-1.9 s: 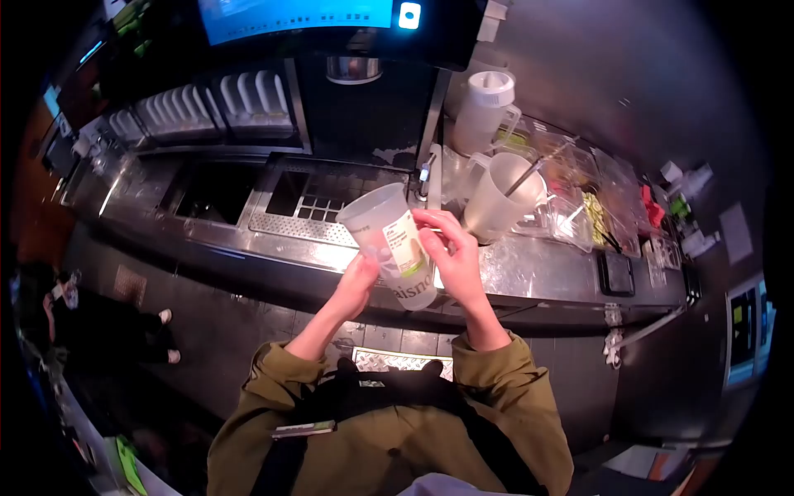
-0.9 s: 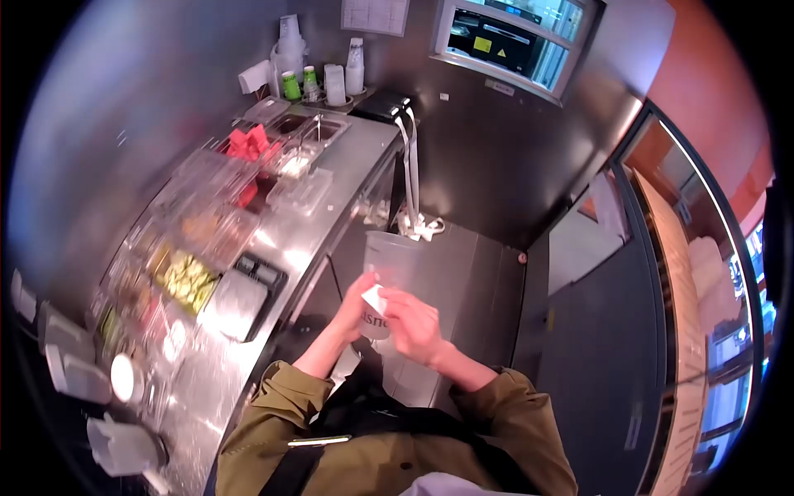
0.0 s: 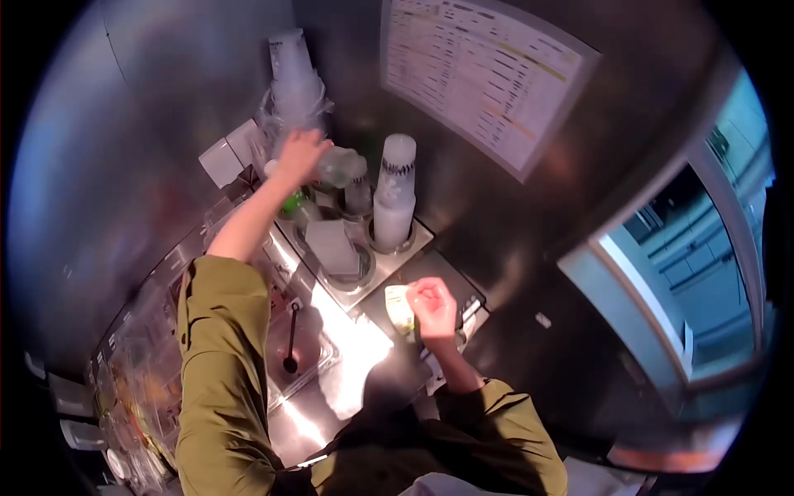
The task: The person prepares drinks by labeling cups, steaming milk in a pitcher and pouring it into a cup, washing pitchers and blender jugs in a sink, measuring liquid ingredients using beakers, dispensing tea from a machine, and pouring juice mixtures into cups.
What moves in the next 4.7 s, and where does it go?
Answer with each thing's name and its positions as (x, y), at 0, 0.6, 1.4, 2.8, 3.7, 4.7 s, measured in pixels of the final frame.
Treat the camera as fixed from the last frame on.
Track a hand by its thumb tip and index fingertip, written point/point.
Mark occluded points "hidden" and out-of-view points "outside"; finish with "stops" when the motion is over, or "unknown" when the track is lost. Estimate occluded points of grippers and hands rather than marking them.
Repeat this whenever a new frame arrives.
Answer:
clear plastic cup: (335, 166) (367, 107) (419, 184) hidden hidden hidden
white and green sticker label: (399, 310) (399, 264) (393, 270) hidden hidden hidden
left hand: (316, 177)/(328, 142) (380, 113)/(412, 103) (333, 142)/(319, 142) unknown
right hand: (409, 291)/(414, 287) (403, 253)/(405, 250) (395, 259)/(398, 257) unknown

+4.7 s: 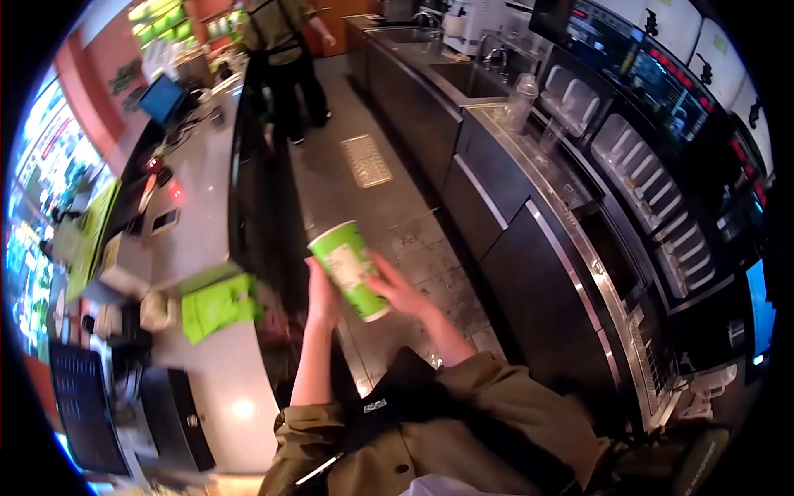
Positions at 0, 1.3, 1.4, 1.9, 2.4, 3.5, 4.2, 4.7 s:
white and green sticker label: (346, 265) (401, 29) (398, 27) hidden hidden hidden hidden hidden
green paper cup: (349, 270) (399, 27) (396, 24) (432, 22) (445, 32) (452, 35) stops
translucent plastic pitcher: hidden (456, 26) (456, 26) (457, 32) (458, 51) (469, 43) stops
left hand: (308, 256)/(335, 247) (399, 24)/(390, 22) (397, 22)/(390, 20) (431, 23)/(432, 19) (442, 35)/(447, 29) (448, 37)/(454, 33) stops
right hand: (366, 278)/(365, 251) (431, 20)/(442, 23) (436, 18)/(448, 21) (453, 29)/(450, 30) (461, 44)/(457, 45) (470, 28)/(470, 29) (470, 21)/(470, 24) (469, 21)/(470, 23)

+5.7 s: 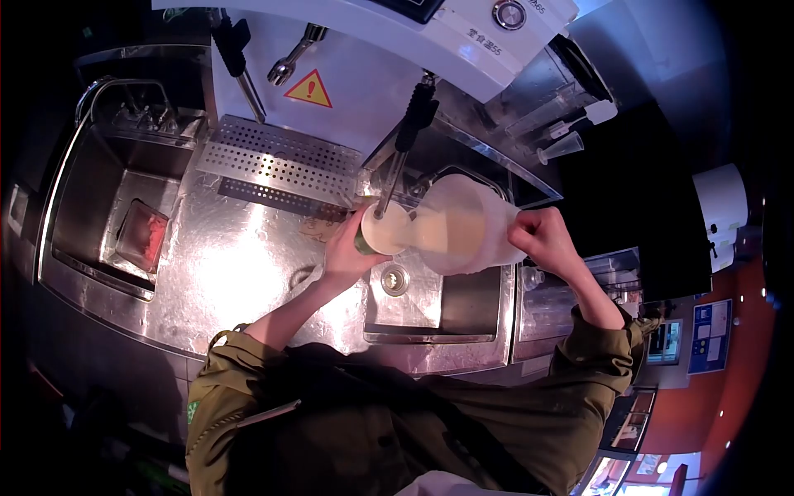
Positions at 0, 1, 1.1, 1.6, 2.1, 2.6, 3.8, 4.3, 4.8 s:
green paper cup: (383, 229) (346, 323) (321, 384) outside hidden outside hidden hidden hidden
translucent plastic pitcher: (462, 224) (433, 254) (420, 258) (333, 314) (317, 415) (349, 391) (437, 266) (447, 259) (442, 272)
metal faucet handle: hidden hidden hidden hidden hidden hidden (492, 214) (479, 200) (481, 200)
left hand: (390, 257)/(367, 204) (358, 316)/(320, 274) (349, 348)/(292, 312) outside unknown
right hand: (512, 234)/(522, 238) (465, 275)/(465, 290) (461, 275)/(449, 287) (373, 318)/(369, 329) (326, 419)/(321, 413) (375, 399)/(365, 386) (483, 253)/(490, 245) (474, 216)/(481, 193) (481, 212)/(481, 196)

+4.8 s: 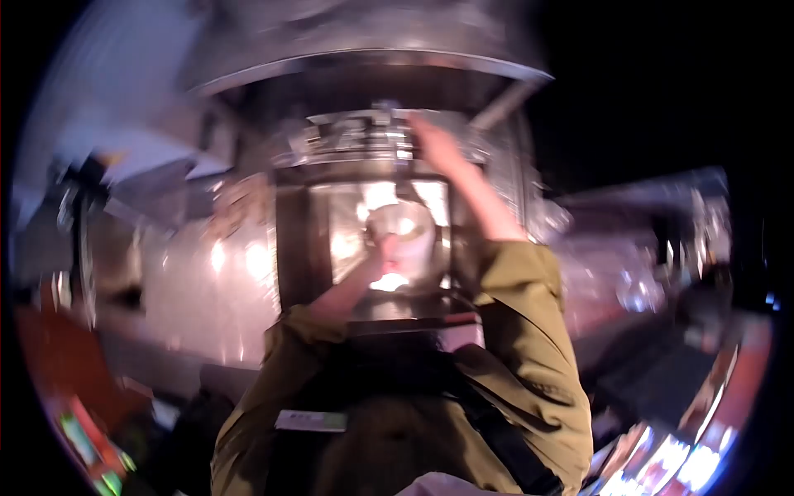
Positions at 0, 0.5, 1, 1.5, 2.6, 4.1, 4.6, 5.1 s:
translucent plastic pitcher: (401, 233) (457, 245) (401, 233) (420, 235) (400, 216) (268, 248) (157, 231) (148, 188)
metal faucet handle: (404, 122) (404, 123) (415, 122) (412, 119) (419, 127) (397, 134) stops
left hand: (408, 245)/(405, 226) (420, 265)/(411, 245) (382, 240)/(377, 226) (409, 234)/(414, 222) (382, 239)/(370, 202) (250, 287)/(244, 239) (127, 257)/(132, 216) (113, 205)/(124, 171)
right hand: (418, 137)/(410, 115) (431, 130)/(409, 105) (422, 138)/(410, 114) (426, 136)/(410, 108) (433, 139)/(433, 128) (500, 137)/(500, 120) unknown

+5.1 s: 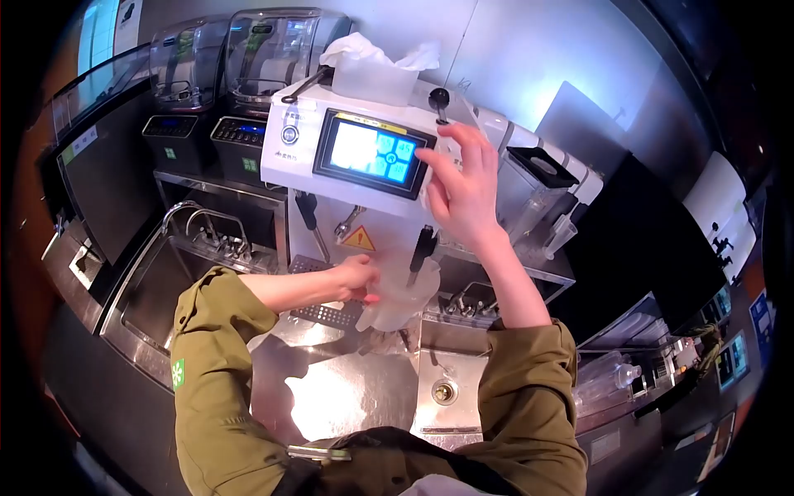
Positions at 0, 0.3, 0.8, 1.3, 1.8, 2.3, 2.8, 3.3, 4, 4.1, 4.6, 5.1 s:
translucent plastic pitcher: (399, 288) (397, 285) (395, 288) (395, 288) (395, 288) (395, 288) (397, 309) (375, 359) (334, 375) (332, 378) (281, 371) (232, 348)
white cloth: (375, 53) (375, 53) (439, 33) (526, 322) (471, 355) (474, 345) (443, 299) (414, 286) (416, 303) (423, 309) (446, 287) (419, 226)
steam wand with black grip: (422, 250) (422, 250) (422, 250) (422, 250) (422, 250) (422, 250) (422, 250) (409, 253) (405, 255) (406, 254) (418, 258) (434, 263)
left hand: (378, 279)/(376, 262) (376, 273)/(370, 261) (361, 268)/(357, 267) (523, 318)/(537, 316) (448, 231)/(447, 210) (372, 279)/(363, 274) (372, 299)/(375, 305) (347, 366)/(353, 365) (306, 393)/(311, 392) (306, 397)/(311, 395) (251, 388)/(258, 383) (198, 356)/(209, 351)
right hand: (438, 178)/(430, 153) (443, 115)/(435, 93) outside (552, 332)/(546, 308) (486, 360)/(473, 353) (483, 353)/(474, 343) (453, 301)/(451, 290) (432, 273)/(409, 268) (425, 299)/(418, 288) (433, 302)/(425, 295) (447, 273)/(459, 232) (423, 194)/(439, 152)

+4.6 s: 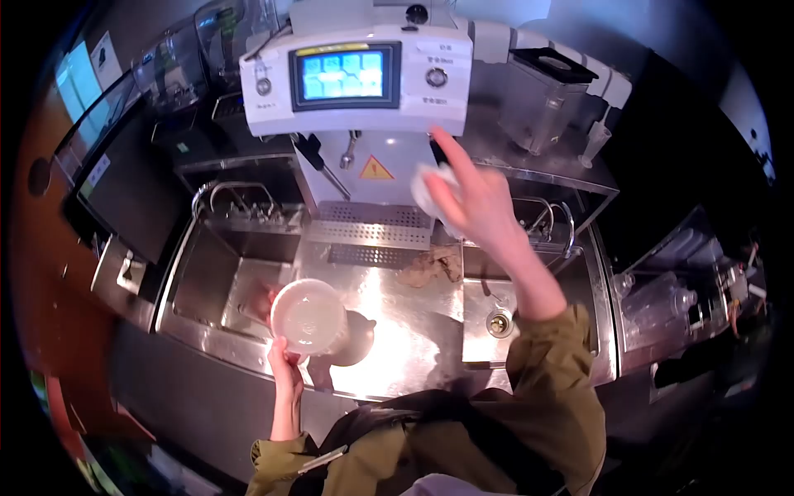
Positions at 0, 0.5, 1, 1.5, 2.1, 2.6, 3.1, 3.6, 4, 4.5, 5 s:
translucent plastic pitcher: (309, 317) (262, 304) (253, 302) (214, 281) (196, 276) (224, 262) (211, 251) (214, 286) (111, 289) (112, 264) (116, 265)
white cloth: (433, 192) (394, 130) (376, 100) hidden hidden hidden hidden hidden hidden hidden hidden
metal faucet handle: (273, 216) (273, 216) (273, 216) (273, 216) (273, 216) (259, 212) (258, 211) (221, 223) (234, 219) (248, 215) (261, 212)
left hand: (279, 338)/(288, 332) (231, 317)/(242, 311) (222, 313)/(231, 313) (195, 282)/(200, 283) (217, 274)/(205, 259) (212, 266)/(219, 266) (203, 253)/(200, 246) (218, 281)/(220, 272) (103, 299)/(101, 287) (109, 277)/(104, 269) (224, 300)/(227, 293)
right hand: (434, 177)/(438, 130) (383, 98)/(393, 54) (354, 71)/(377, 56) outside (277, 302)/(279, 289) (258, 216)/(261, 199) (257, 214)/(260, 203) (214, 245)/(226, 238) (79, 262)/(74, 257) (97, 244)/(94, 241) (256, 218)/(262, 213)

